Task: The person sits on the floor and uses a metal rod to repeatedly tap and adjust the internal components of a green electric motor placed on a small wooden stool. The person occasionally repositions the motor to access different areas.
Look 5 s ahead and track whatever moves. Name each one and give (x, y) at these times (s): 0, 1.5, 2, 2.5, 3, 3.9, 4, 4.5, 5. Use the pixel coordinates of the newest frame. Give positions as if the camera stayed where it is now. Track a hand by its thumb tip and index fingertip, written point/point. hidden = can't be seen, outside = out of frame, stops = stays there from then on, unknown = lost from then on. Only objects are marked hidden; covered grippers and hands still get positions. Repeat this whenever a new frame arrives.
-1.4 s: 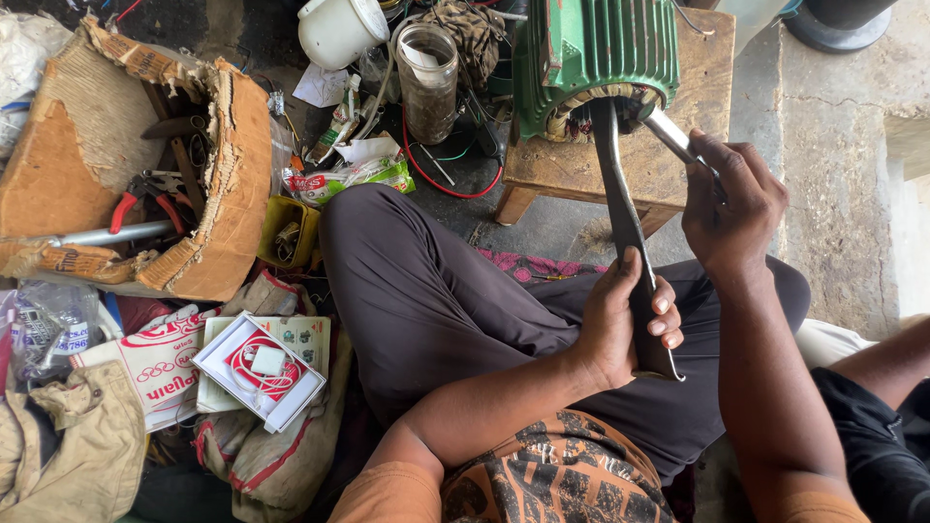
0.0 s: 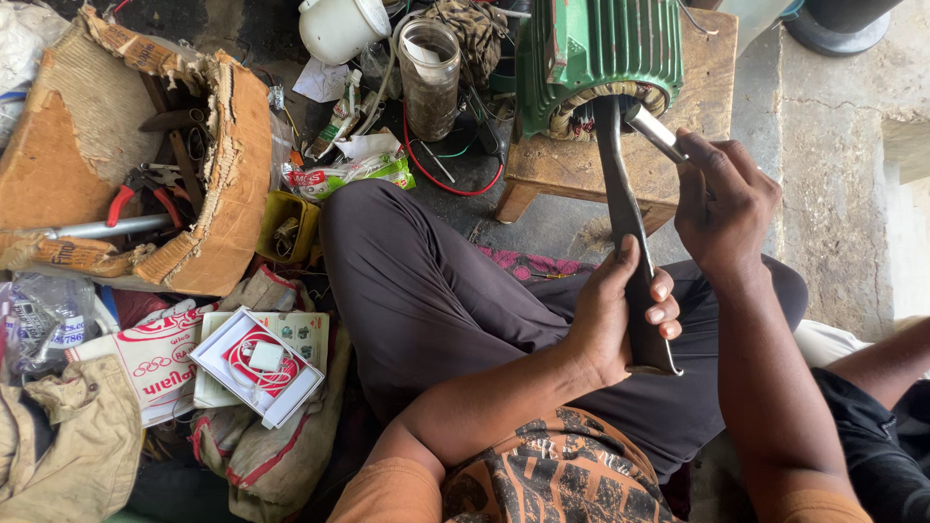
short silver metal rod: (668, 142) (700, 127) (694, 127) (683, 117) (648, 144) (677, 138) (682, 137) (689, 136) (663, 134)
left hand: (621, 238)/(646, 268) (626, 248)/(642, 279) (618, 245)/(643, 272) (624, 245)/(652, 273) (620, 249)/(648, 280) (623, 256)/(648, 286) (619, 257)/(642, 286) (619, 256)/(644, 286) (621, 254)/(640, 309)
right hand: (686, 158)/(678, 140) (725, 152)/(721, 128) (716, 151)/(714, 123) (715, 141)/(700, 118) (676, 158)/(662, 140) (701, 154)/(694, 138) (706, 155)/(701, 138) (714, 152)/(708, 128) (682, 152)/(673, 141)

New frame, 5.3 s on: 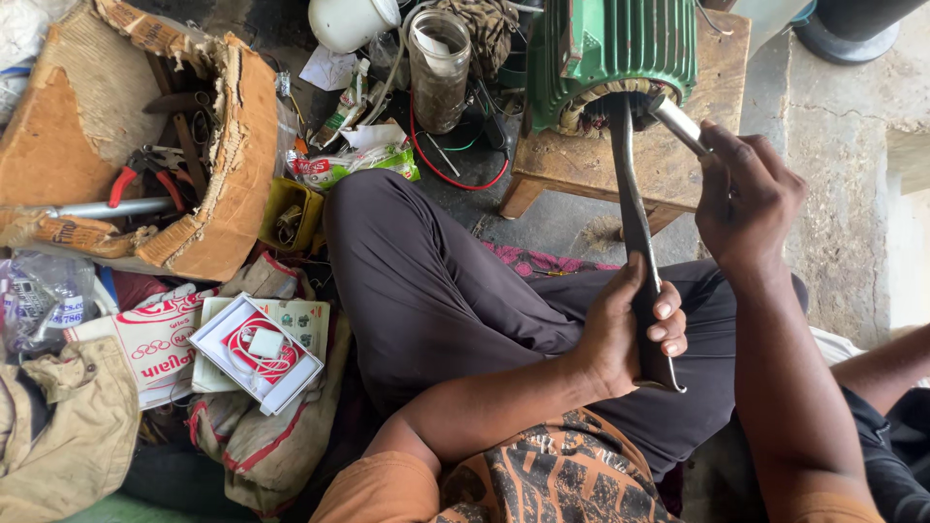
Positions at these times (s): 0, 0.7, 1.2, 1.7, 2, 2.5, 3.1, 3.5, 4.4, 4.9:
long flat dark metal bar with hooked end: (638, 243) (637, 242) (632, 243) (635, 241) (637, 246) (638, 246) (642, 241) (632, 246) (644, 264) (635, 243)
short silver metal rod: (689, 132) (680, 135) (683, 135) (683, 118) (687, 113) (661, 125) (676, 113) (675, 118) (651, 129) (670, 120)
left hand: (629, 255)/(657, 286) (627, 253)/(651, 285) (622, 256)/(649, 282) (626, 255)/(650, 282) (628, 263)/(652, 290) (628, 255)/(660, 292) (635, 247)/(657, 276) (623, 259)/(648, 293) (632, 263)/(661, 312) (626, 252)/(650, 288)
right hand: (713, 153)/(706, 133) (707, 154)/(699, 132) (706, 156)/(703, 135) (704, 134)/(693, 114) (714, 120)/(700, 105) (692, 140)/(674, 125) (713, 122)/(697, 105) (702, 131)/(687, 116) (695, 137)/(669, 122) (700, 135)/(681, 117)

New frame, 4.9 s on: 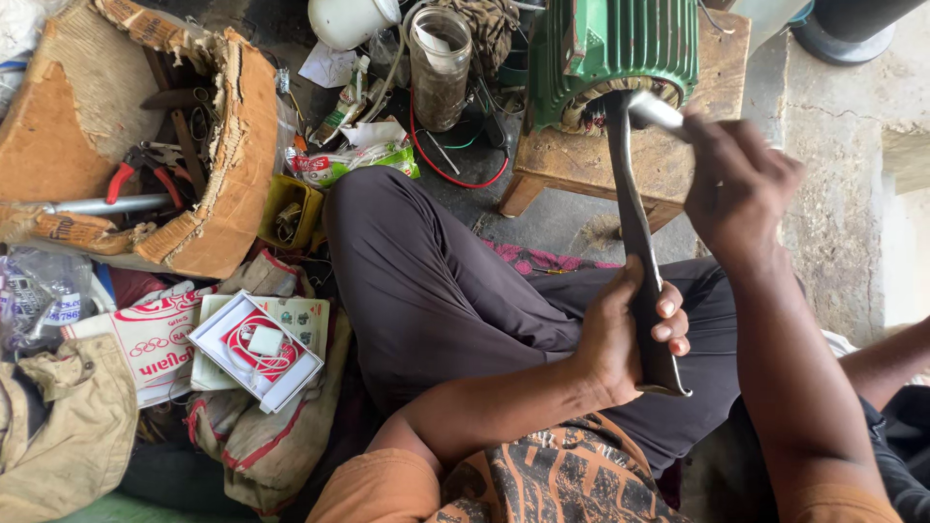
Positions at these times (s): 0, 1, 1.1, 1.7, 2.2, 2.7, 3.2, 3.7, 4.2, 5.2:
long flat dark metal bar with hooked end: (638, 244) (648, 341) (643, 350) (636, 348) (635, 297) (610, 263) (603, 260) (593, 255) (597, 257) (601, 273)
short silver metal rod: (673, 122) (651, 289) (644, 296) (636, 292) (629, 253) (575, 190) (566, 176) (560, 161) (561, 169) (571, 182)
left hand: (629, 254)/(653, 289) (633, 217)/(608, 171) (650, 180)/(611, 121) (632, 182)/(608, 109) (614, 298)/(614, 266) (628, 296)/(629, 256) (616, 273)/(622, 241) (606, 263)/(620, 243) (614, 271)/(626, 252) (614, 289)/(609, 251)
right hand: (703, 137)/(684, 119) (631, 320)/(633, 302) (628, 324)/(629, 306) (621, 325)/(621, 296) (625, 271)/(652, 201) (607, 210)/(612, 135) (608, 194)/(611, 135) (600, 189)/(611, 133) (600, 197)/(612, 133) (607, 213)/(618, 142)

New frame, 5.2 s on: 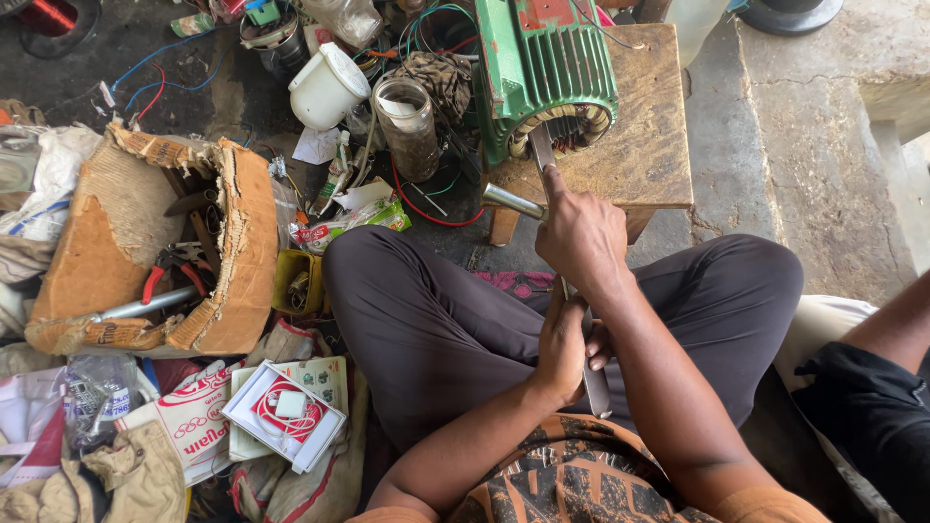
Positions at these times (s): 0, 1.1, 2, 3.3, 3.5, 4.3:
long flat dark metal bar with hooked end: (571, 285) (579, 263) (595, 248) (588, 251) (591, 252) (598, 264)
short silver metal rod: (523, 206) (548, 179) (619, 214) (598, 150) (600, 142) (592, 161)
left hand: (585, 297)/(578, 262) (581, 279)/(582, 287) (579, 255)/(609, 281) (572, 256)/(605, 286) (574, 254)/(606, 276) (581, 260)/(618, 288)
right hand: (562, 227)/(557, 162) (558, 211)/(564, 152) (635, 232)/(629, 204) (630, 159)/(610, 149) (640, 154)/(623, 142) (625, 161)/(606, 149)

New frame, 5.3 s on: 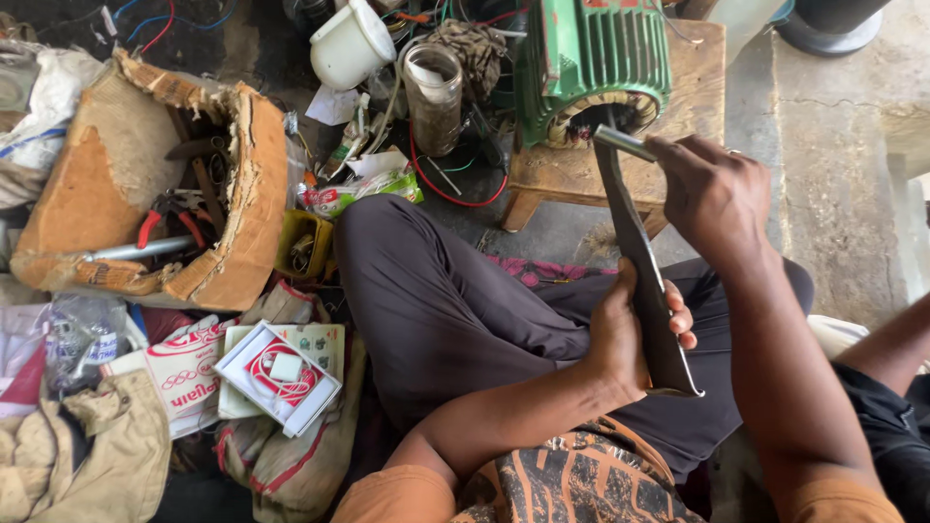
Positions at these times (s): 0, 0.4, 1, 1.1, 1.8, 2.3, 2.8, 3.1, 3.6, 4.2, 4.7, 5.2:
long flat dark metal bar with hooked end: (638, 261) (634, 250) (634, 255) (636, 260) (634, 260) (627, 246) (627, 252) (621, 222) (614, 253) (618, 239) (616, 241) (613, 231)
short silver metal rod: (635, 148) (661, 131) (654, 126) (630, 148) (630, 141) (689, 128) (668, 157) (707, 215) (650, 285) (643, 162) (641, 156) (686, 128)
left hand: (618, 258)/(661, 290) (621, 258)/(656, 293) (619, 261)/(651, 293) (620, 262)/(650, 294) (619, 268)/(650, 302) (613, 251)/(644, 290) (617, 267)/(648, 305) (607, 219)/(629, 250) (602, 265)/(626, 298) (605, 241)/(624, 271) (605, 244)/(625, 275) (601, 229)/(619, 258)
right hand: (668, 158)/(648, 145) (692, 148)/(673, 132) (686, 147)/(665, 129) (669, 155)/(648, 146) (670, 155)/(648, 135) (708, 154)/(697, 136) (692, 171)/(686, 158) (717, 243)/(723, 220) (661, 306)/(664, 284) (677, 173)/(663, 154) (682, 162)/(663, 148) (701, 149)/(692, 133)

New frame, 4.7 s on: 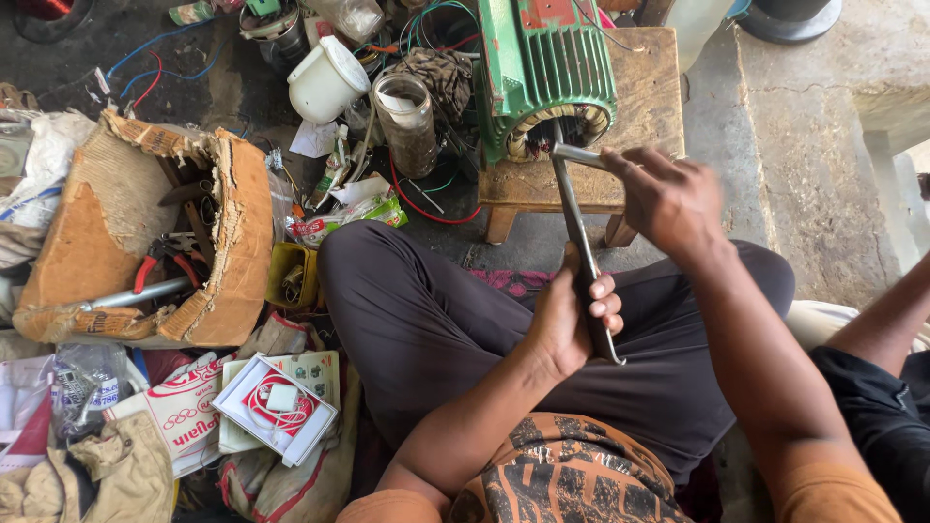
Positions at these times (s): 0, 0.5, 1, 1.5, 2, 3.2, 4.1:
long flat dark metal bar with hooked end: (580, 243) (576, 233) (581, 261) (594, 313) (622, 284) (639, 290) (569, 259)
short silver metal rod: (590, 158) (624, 128) (611, 167) (647, 279) (658, 283) (670, 269) (582, 276)
left hand: (570, 247)/(591, 276) (565, 233)/(584, 259) (572, 279)/(599, 312) (591, 337)/(609, 373) (623, 329)/(623, 355) (629, 333)/(629, 347) (568, 299)/(594, 314)
right hand: (630, 160)/(609, 148) (642, 146)/(630, 133) (638, 185)/(630, 167) (634, 289)/(642, 289) (641, 291)/(631, 302) (636, 279)/(637, 291) (566, 278)/(578, 255)

